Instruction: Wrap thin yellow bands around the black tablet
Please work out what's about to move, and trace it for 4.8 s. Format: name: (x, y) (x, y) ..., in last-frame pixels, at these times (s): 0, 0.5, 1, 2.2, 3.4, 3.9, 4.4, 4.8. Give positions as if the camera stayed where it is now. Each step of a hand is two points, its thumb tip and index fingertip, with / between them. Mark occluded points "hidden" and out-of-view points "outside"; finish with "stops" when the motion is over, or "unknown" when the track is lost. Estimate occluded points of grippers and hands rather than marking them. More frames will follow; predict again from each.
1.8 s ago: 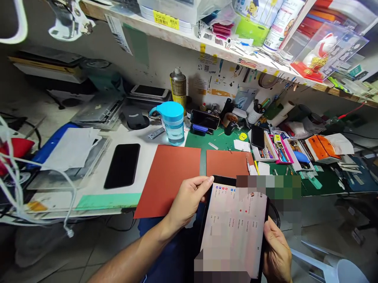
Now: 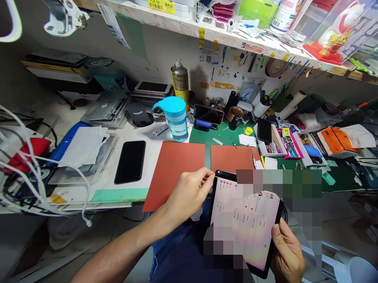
black tablet: (244, 223) (246, 222) (246, 218) (249, 215) (253, 215) (282, 238) outside outside
left hand: (216, 176)/(217, 184) (209, 165)/(207, 171) (216, 170)/(217, 167) (227, 166)/(230, 175) (232, 174)/(233, 177) (267, 186)/(268, 192) (345, 235)/(341, 228) (348, 231)/(337, 231)
right hand: (274, 224)/(265, 208) (275, 217)/(267, 204) (273, 211)/(267, 201) (279, 210)/(272, 200) (281, 210)/(275, 201) (320, 241)/(310, 232) outside outside

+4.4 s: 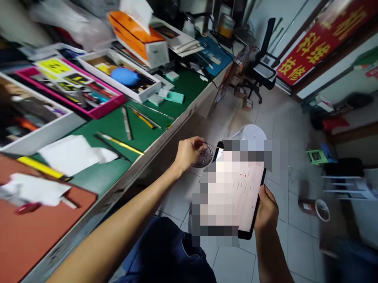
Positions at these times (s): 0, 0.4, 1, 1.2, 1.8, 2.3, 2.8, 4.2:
black tablet: (235, 191) (243, 185) (235, 178) (235, 177) (234, 178) (235, 182) (237, 180) (226, 182)
left hand: (210, 147)/(207, 143) (218, 134)/(215, 141) (224, 155)/(222, 158) (219, 153)/(221, 159) (215, 153)/(216, 160) (211, 146)/(209, 154) (208, 149)/(211, 143) (201, 154)/(215, 162)
right hand: (260, 185)/(257, 180) (262, 181)/(262, 190) (257, 180)/(253, 179) (256, 180)/(253, 177) (256, 180)/(254, 177) (256, 178)/(253, 178) (256, 176)/(252, 176) (249, 176)/(245, 175)

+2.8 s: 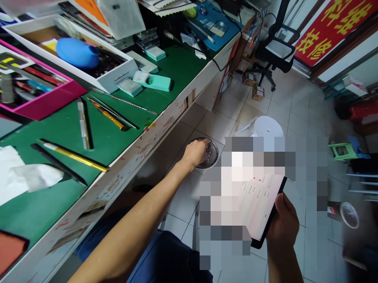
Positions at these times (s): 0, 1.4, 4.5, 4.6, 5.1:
black tablet: (248, 197) (233, 204) hidden hidden hidden
left hand: (210, 150)/(214, 142) (194, 166)/(218, 174) unknown
right hand: (277, 194)/(270, 191) (267, 194)/(259, 190) unknown

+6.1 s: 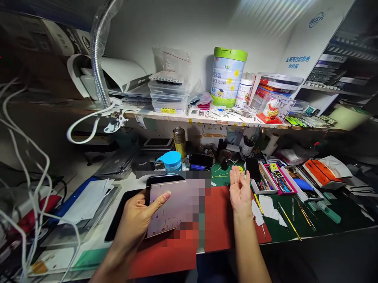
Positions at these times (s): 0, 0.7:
black tablet: (174, 206) (210, 202)
thin yellow rubber band: (241, 174) (210, 183)
left hand: (171, 192)/(167, 191) (208, 198)/(215, 189)
right hand: (241, 173)/(248, 167) (208, 195)/(198, 175)

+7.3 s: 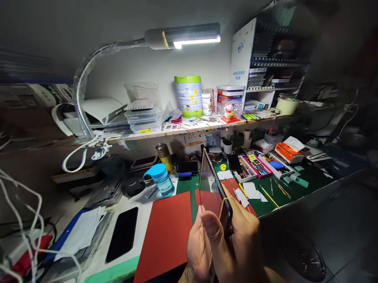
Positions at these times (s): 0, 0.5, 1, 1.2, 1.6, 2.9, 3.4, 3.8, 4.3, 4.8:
black tablet: (214, 193) (217, 192) (221, 207) (215, 210) (220, 221) (212, 228) (203, 223) (200, 214) stops
thin yellow rubber band: (222, 208) (225, 204) (234, 222) (245, 217) (254, 215) hidden hidden hidden hidden hidden
right hand: (200, 219)/(205, 188) (209, 209)/(207, 197) (236, 192)/(233, 204) (253, 181)/(239, 183) (247, 183)/(233, 184) (223, 184)/(218, 194) (236, 190)/(232, 201) (223, 235)/(219, 231) (224, 232)/(219, 233) (225, 228)/(220, 228)

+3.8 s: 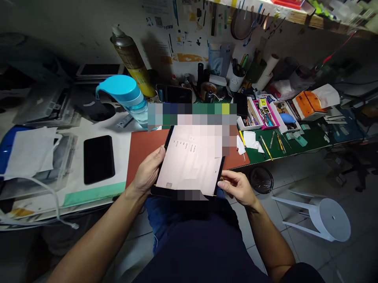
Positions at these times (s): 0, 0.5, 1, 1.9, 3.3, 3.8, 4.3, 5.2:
black tablet: (192, 160) (191, 160) (192, 159) (200, 153) (190, 149) (174, 170) (176, 205) (192, 211)
thin yellow rubber band: hidden hidden hidden (223, 142) (204, 144) (197, 133) (223, 185) (200, 182)
left hand: (164, 145)/(176, 142) (155, 149)/(170, 144) (166, 155)/(175, 143) (194, 156)/(204, 142) (191, 128)/(184, 138) (145, 147)/(153, 156) (145, 192)/(151, 192) (169, 192)/(188, 180)
right hand: (219, 183)/(213, 177) (221, 182)/(213, 179) (221, 176)/(214, 174) (214, 159)/(227, 118) (209, 148)/(214, 143) (199, 148)/(204, 129) (267, 163)/(255, 169) (205, 215)/(196, 155)

